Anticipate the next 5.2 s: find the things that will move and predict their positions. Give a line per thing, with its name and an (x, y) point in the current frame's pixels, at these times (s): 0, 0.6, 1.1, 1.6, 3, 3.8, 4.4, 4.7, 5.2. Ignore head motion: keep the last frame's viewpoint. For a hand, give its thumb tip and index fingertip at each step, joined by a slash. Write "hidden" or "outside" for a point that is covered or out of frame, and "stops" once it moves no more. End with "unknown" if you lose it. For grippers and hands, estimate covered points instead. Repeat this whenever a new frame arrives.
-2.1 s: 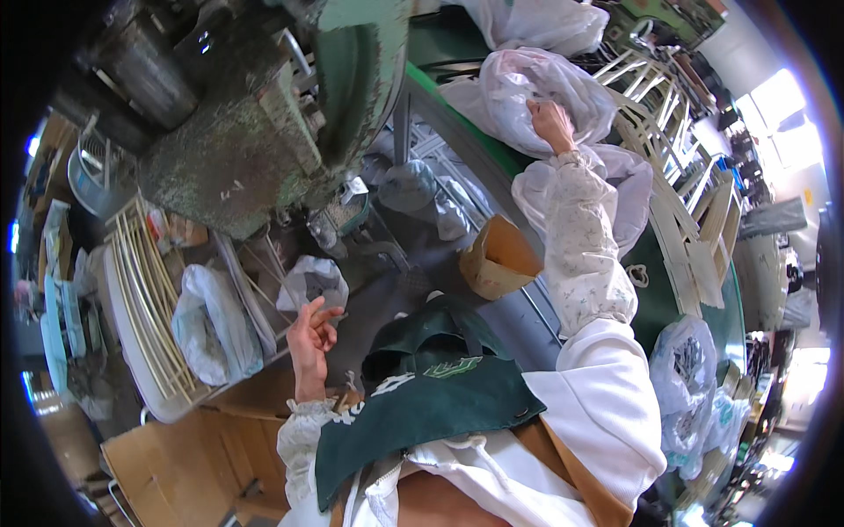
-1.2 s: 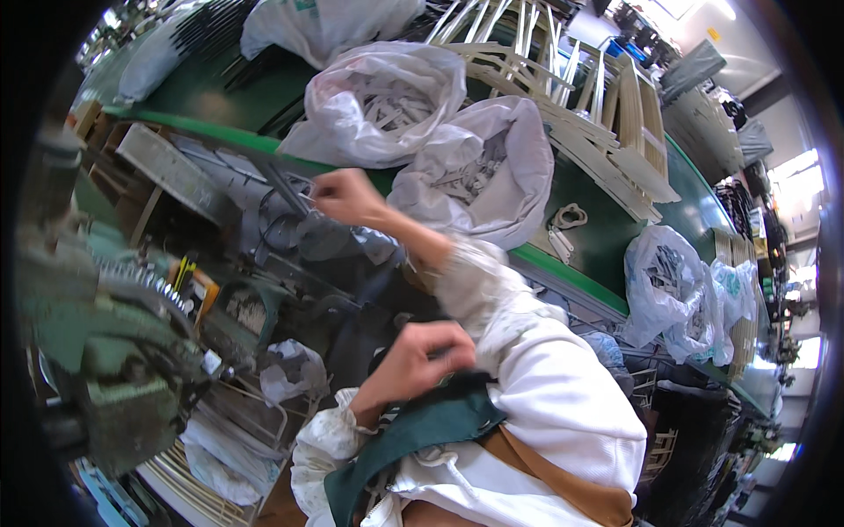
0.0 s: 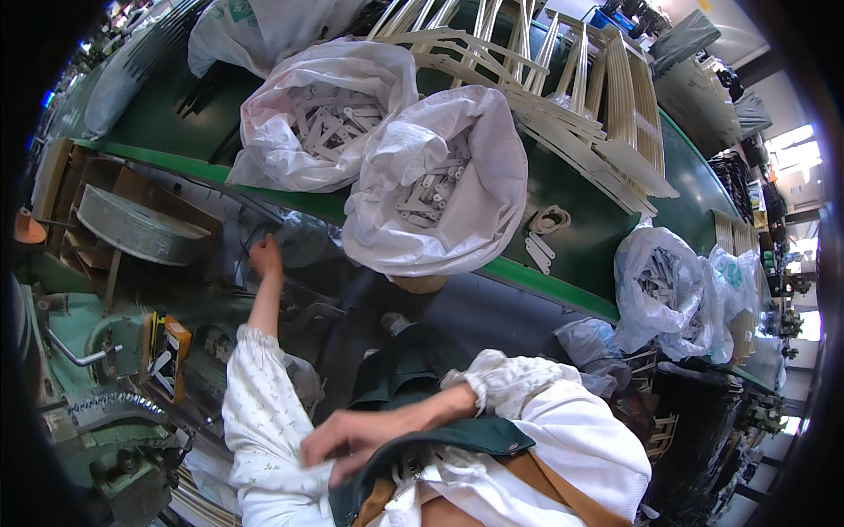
white woven sack of metal strips: (438, 182) (436, 176) (437, 180) (437, 185) (424, 204) (372, 255) stops
flat white metal strip with holes: hidden hidden hidden hidden hidden (245, 435) (226, 428) stops
left hand: (271, 230)/(276, 240) (362, 208)/(369, 186) (370, 222)/(378, 199) (364, 235)/(375, 206) (383, 247)/(387, 231) (235, 428)/(248, 422) (213, 417)/(229, 414) (221, 415)/(237, 411) (241, 475)/(246, 471)
right hand: (339, 483)/(322, 475) (439, 190)/(422, 155) (419, 213)/(394, 197) (424, 227)/(402, 221) (478, 145)/(464, 152) (239, 346)/(236, 335) (245, 343)/(236, 335) (241, 343)/(232, 336) (245, 327)/(236, 319)

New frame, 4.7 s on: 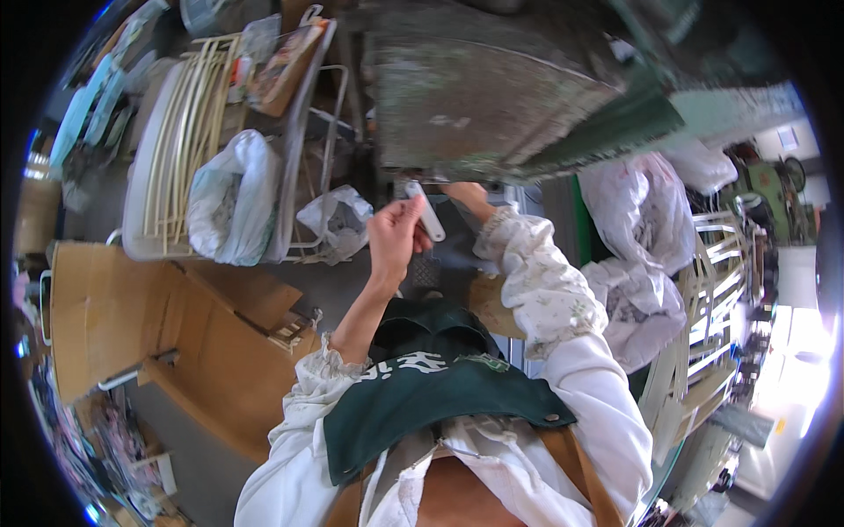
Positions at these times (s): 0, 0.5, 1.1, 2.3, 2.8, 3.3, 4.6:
bunch of flat white metal strips: hidden hidden hidden (503, 195) (466, 228) (448, 211) (452, 213)
white metal channel bracket: hidden hidden hidden (385, 232) (412, 252) (391, 183) (362, 213)
white metal channel bracket: hidden hidden hidden (380, 267) (389, 271) (378, 199) (342, 232)
white metal bracket with hinged strip: hidden hidden hidden hidden hidden (407, 191) (389, 211)
left hand: (418, 198)/(426, 217) (233, 211)/(236, 215) (233, 216)/(229, 186) (382, 249)/(403, 253) (414, 265)/(421, 274) (401, 197)/(406, 209) (370, 226)/(376, 236)
right hand: (439, 184)/(440, 171) (471, 189)/(474, 177) (470, 185)/(473, 174) (444, 196)/(452, 186) (433, 241)/(439, 243) (426, 217)/(431, 227) (429, 216)/(429, 230)

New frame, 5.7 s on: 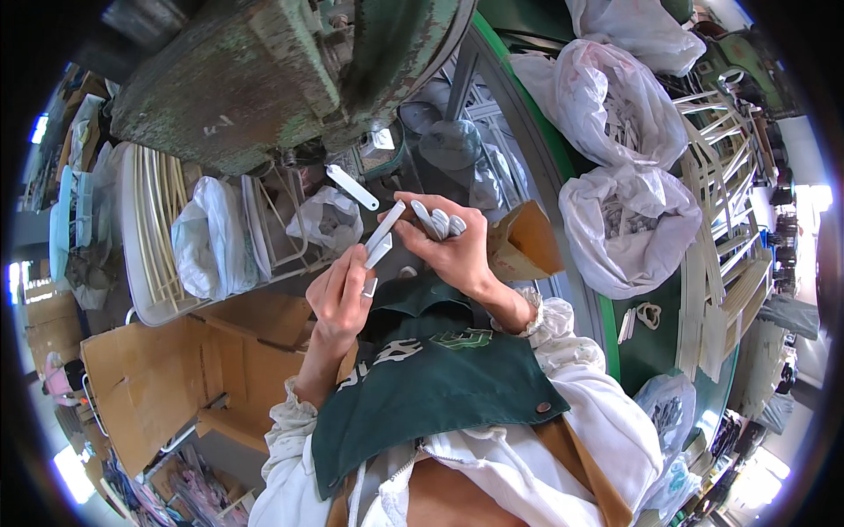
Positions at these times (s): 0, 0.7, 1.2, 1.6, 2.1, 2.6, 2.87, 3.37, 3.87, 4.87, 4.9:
bunch of flat white metal strips: (439, 223) (494, 226) (470, 244) (474, 291) (439, 260) (409, 273) (412, 265) (392, 239) (395, 232) hidden hidden
white metal channel bracket: (378, 250) (406, 236) (411, 254) (432, 309) (369, 243) (374, 245) (355, 246) (368, 248) (346, 240) (322, 214) (322, 212)
white metal channel bracket: (369, 286) (395, 274) (398, 294) (402, 342) (346, 276) (358, 273) (344, 280) (366, 279) (346, 273) (320, 239) (320, 237)
white metal bracket with hinged strip: (388, 223) (435, 216) (423, 237) (430, 280) (394, 252) (390, 261) (378, 256) (374, 234) (362, 233) (357, 83) (345, 81)
left hand: (365, 264)/(360, 245) (411, 258)/(401, 248) (409, 272)/(409, 248) (399, 299)/(409, 281) (376, 264)/(383, 278) (380, 266)/(385, 281) (368, 267)/(377, 277) (379, 271)/(368, 263) (359, 258)/(359, 266) (327, 223)/(337, 214) (328, 221)/(338, 213)
right hand: (401, 226)/(398, 197) (459, 221)/(455, 194) (435, 252)/(429, 216) (425, 290)/(427, 253) (416, 262)/(406, 225) (419, 271)/(407, 236) (402, 269)/(390, 233) (379, 249)/(378, 223) (376, 243)/(370, 216) (406, 102)/(409, 108) (383, 94)/(387, 99)

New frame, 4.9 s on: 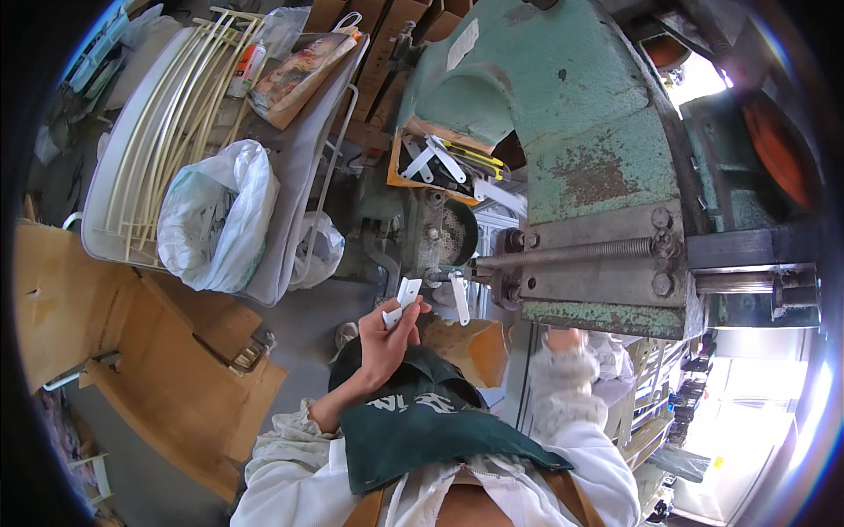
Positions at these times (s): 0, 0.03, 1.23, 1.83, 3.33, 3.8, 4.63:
bunch of flat white metal strips: hidden hidden hidden (512, 276) hidden (474, 292) (483, 294)
flat white metal strip with holes: (460, 298) (460, 298) (454, 296) (440, 290) (440, 290) (444, 290) (457, 289)
white metal channel bracket: (407, 294) (409, 292) (423, 281) (414, 276) (403, 279) (450, 275) (445, 268)
white metal channel bracket: (393, 316) (394, 315) (409, 302) (397, 296) (379, 301) (427, 277) (420, 274)
left hand: (413, 308)/(420, 302) (416, 308)/(422, 302) (445, 292)/(439, 290) (433, 291)/(426, 283) (402, 293)/(408, 294) (451, 281)/(446, 285) (443, 277)/(437, 287)
right hand: (529, 247)/(526, 251) (518, 228)/(515, 232) (455, 275)/(461, 259) (494, 281)/(494, 277) (444, 261)/(448, 260) (455, 296)/(455, 308) (466, 294)/(463, 311)

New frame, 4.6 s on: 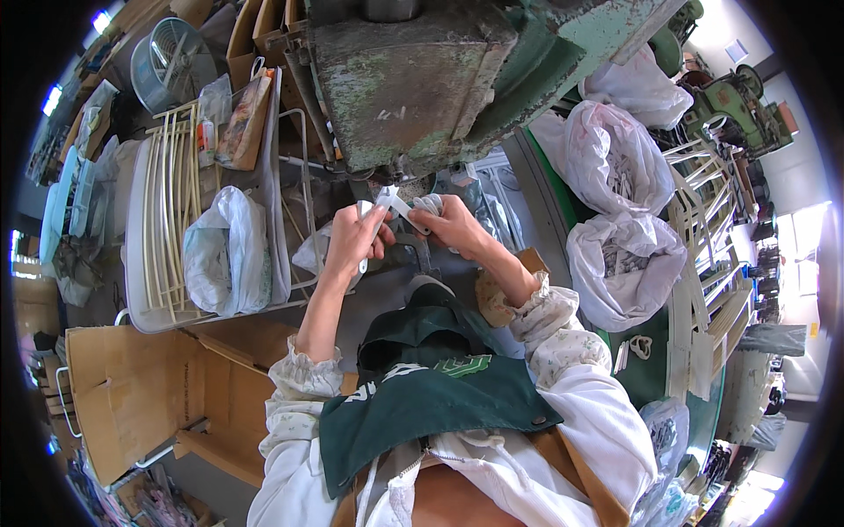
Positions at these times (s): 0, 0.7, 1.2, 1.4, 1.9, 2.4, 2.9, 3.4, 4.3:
bunch of flat white metal strips: (429, 206) (435, 207) (575, 208) (583, 183) (416, 200) (444, 196) (463, 194) (459, 188) (428, 206)
flat white metal strip with holes: (407, 213) (407, 211) (572, 165) hidden hidden hidden hidden hidden hidden
white metal channel bracket: (384, 200) (376, 210) (554, 145) hidden hidden hidden hidden hidden hidden
white metal channel bracket: (364, 215) (350, 223) (330, 270) (354, 261) (365, 212) (386, 278) (351, 235) (359, 226) (381, 203)
flat white metal strip with holes: hidden hidden hidden hidden (409, 215) (394, 224) (394, 224) (394, 224) (406, 219)
left hand: (383, 207)/(388, 220) (373, 216)/(376, 231) (344, 238)/(356, 245) (370, 235)/(379, 240) (389, 200)/(390, 208) (383, 267)/(391, 244) (360, 243)/(363, 231) (360, 232)/(368, 232) (383, 202)/(390, 212)
right hand: (411, 213)/(418, 229) (415, 219)/(421, 233) (570, 183)/(562, 186) (571, 186)/(576, 176) (407, 195)/(401, 208) (414, 185)/(406, 171) (412, 186)/(404, 171) (402, 203)/(401, 197) (407, 215)/(410, 223)

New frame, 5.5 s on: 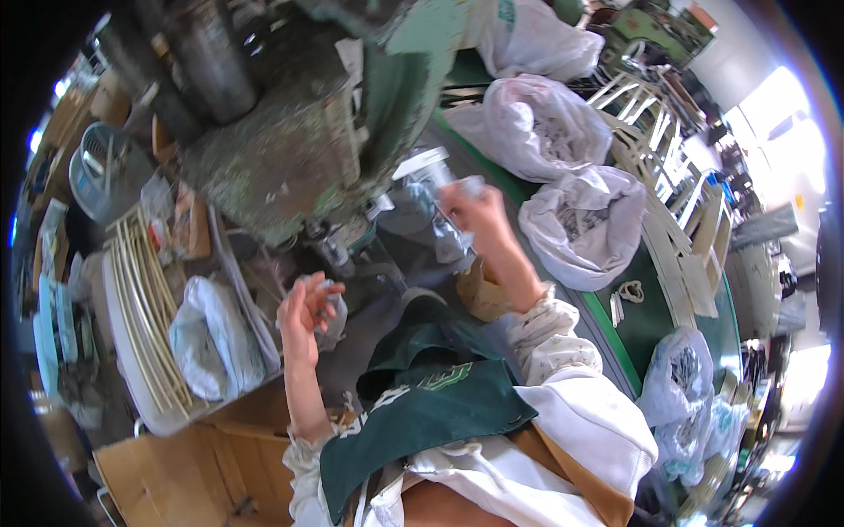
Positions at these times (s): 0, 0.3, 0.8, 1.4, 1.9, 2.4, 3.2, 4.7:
bunch of flat white metal strips: (471, 188) (470, 194) (360, 237) hidden hidden hidden hidden (403, 311)
bunch of white metal brackets: hidden hidden hidden hidden hidden hidden (205, 346) (397, 358)
left hand: (295, 284)/(323, 277) (364, 270)/(377, 269) (333, 247)/(341, 250) (257, 341)/(255, 344) (226, 333)/(216, 343) (215, 335)/(216, 338) (213, 350)/(214, 357) (423, 375)/(415, 362)
right hand: (452, 189)/(448, 198) (465, 194)/(460, 184) (344, 235)/(353, 237) (372, 226)/(371, 222) (378, 217)/(380, 216) (361, 228)/(366, 227) (371, 227)/(383, 232) (402, 327)/(398, 331)

